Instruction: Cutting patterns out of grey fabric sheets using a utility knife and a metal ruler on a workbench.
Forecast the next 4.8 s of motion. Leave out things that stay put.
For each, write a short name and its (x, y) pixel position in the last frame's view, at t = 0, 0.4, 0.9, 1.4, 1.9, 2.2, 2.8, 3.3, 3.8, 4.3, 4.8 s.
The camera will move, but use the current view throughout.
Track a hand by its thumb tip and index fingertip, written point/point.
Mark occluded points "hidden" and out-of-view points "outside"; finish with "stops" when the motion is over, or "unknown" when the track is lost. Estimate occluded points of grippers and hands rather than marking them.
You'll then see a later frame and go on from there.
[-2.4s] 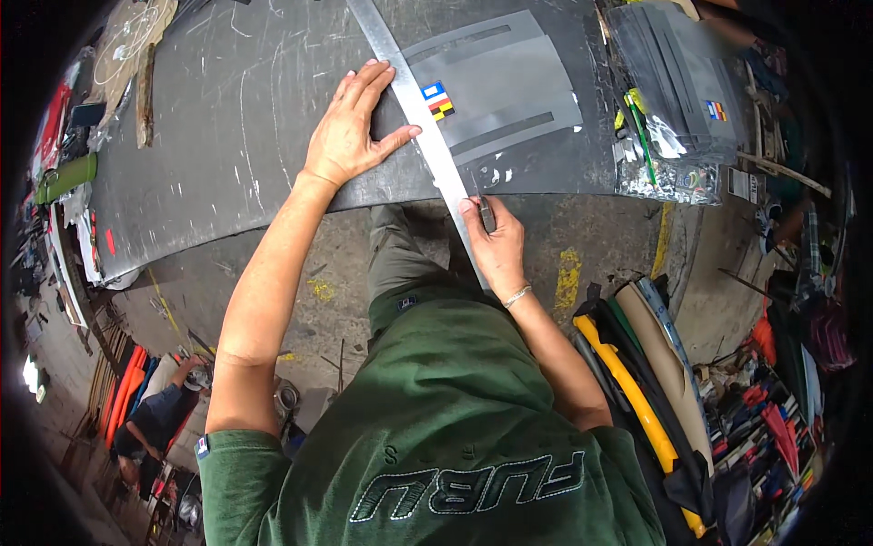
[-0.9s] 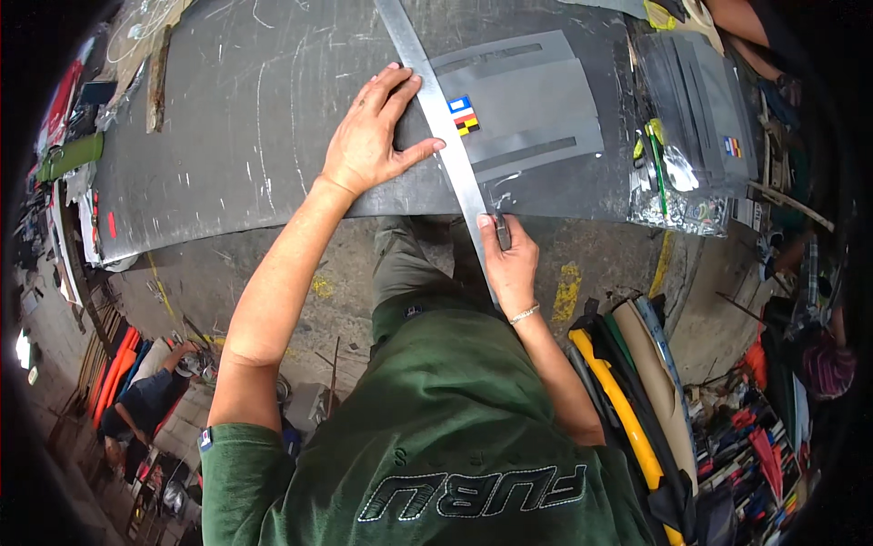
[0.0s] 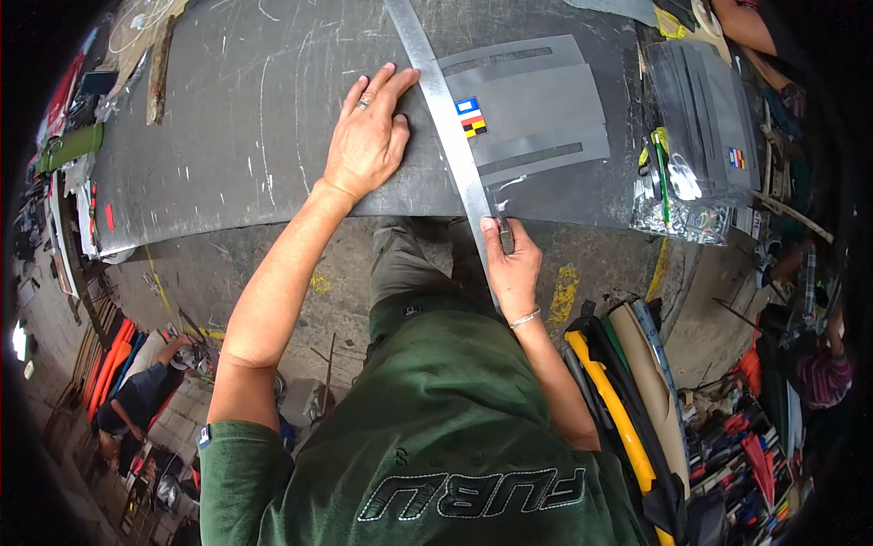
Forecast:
utility knife: (505, 235) (504, 233) (502, 234) (502, 236) (508, 236) (534, 233) (465, 101) stops
left hand: (404, 120)/(420, 79) (422, 115)/(415, 72) (444, 137)/(428, 85) (442, 139)/(428, 87) (449, 132)/(441, 81) (448, 132)/(444, 79) stops
right hand: (487, 222)/(500, 223) (487, 221)/(499, 222) (487, 222)/(499, 222) (486, 223)/(500, 225) (490, 224)/(503, 226) (512, 233)/(538, 212) (485, 136)/(479, 86) (487, 137)/(477, 88) (487, 139)/(479, 89) (488, 135)/(472, 84) (493, 132)/(479, 85)

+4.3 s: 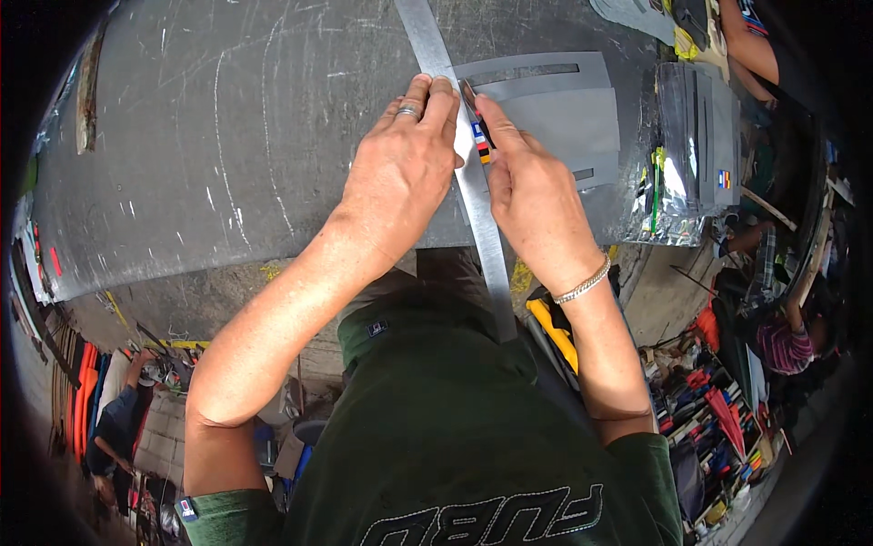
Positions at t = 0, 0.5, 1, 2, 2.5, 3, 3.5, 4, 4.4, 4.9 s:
utility knife: (479, 116) (486, 120) (634, 82) (448, 1) outside (438, 3) (443, 4) outside (717, 194) (604, 284)
left hand: (457, 153)/(458, 92) (457, 151)/(458, 91) (450, 152)/(450, 90) (453, 153)/(454, 90) (454, 154)/(457, 89) (456, 154)/(454, 91) (458, 155)/(454, 94) (457, 148)/(460, 88) (454, 196)/(445, 157) (507, 237)/(499, 182)
right hand: (506, 161)/(491, 100) (511, 159)/(500, 102) (576, 95)/(563, 62) outside outside outside outside outside (700, 201)/(696, 167) (605, 287)/(609, 267)

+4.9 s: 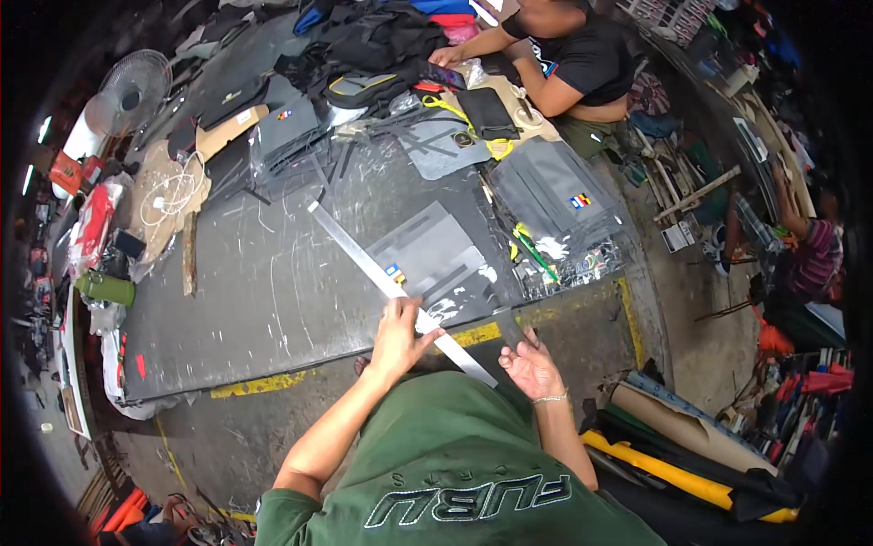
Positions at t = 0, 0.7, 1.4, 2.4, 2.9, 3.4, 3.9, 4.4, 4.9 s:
long metal ruler: (387, 284) (407, 287) (468, 236) (475, 257) stops
utility knife: (531, 339) (498, 334) (538, 297) (467, 294) stops
grey slotted fabric sheet with flag patch: (428, 258) (428, 258) (377, 300) (429, 322) stops
left hand: (442, 335)/(421, 302) (454, 324)/(456, 332) (380, 289)/(352, 273) (442, 271)/(447, 258) stops
right hand: (531, 340)/(528, 325) (487, 352)/(495, 336) (530, 304)/(546, 289) (470, 299)/(470, 281) stops

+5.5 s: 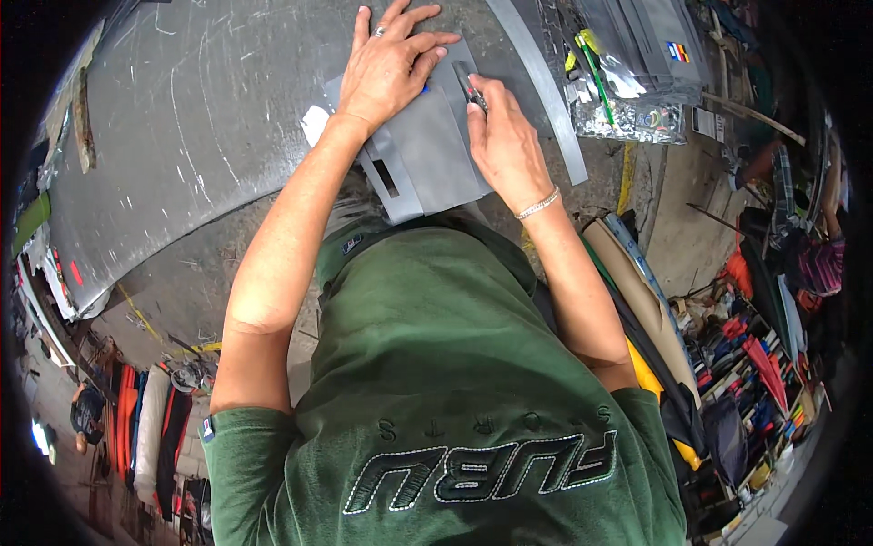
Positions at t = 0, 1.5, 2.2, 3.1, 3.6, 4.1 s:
utility knife: (476, 98) (472, 100) (492, 69) (348, 85) (324, 139) (230, 44)
grey slotted fabric sheet with flag patch: (416, 134) (416, 134) (425, 131) (306, 160) (206, 200) (160, 156)
left hand: (445, 55)/(458, 40) (443, 55)/(456, 40) (451, 52)/(438, 41) (266, 115)/(247, 103) (156, 170)/(162, 160) (151, 87)/(162, 75)
right hand: (480, 105)/(483, 80) (474, 110)/(479, 84) (474, 78)/(484, 76) (308, 70)/(322, 56) (297, 134)/(310, 116) (220, 63)/(238, 46)

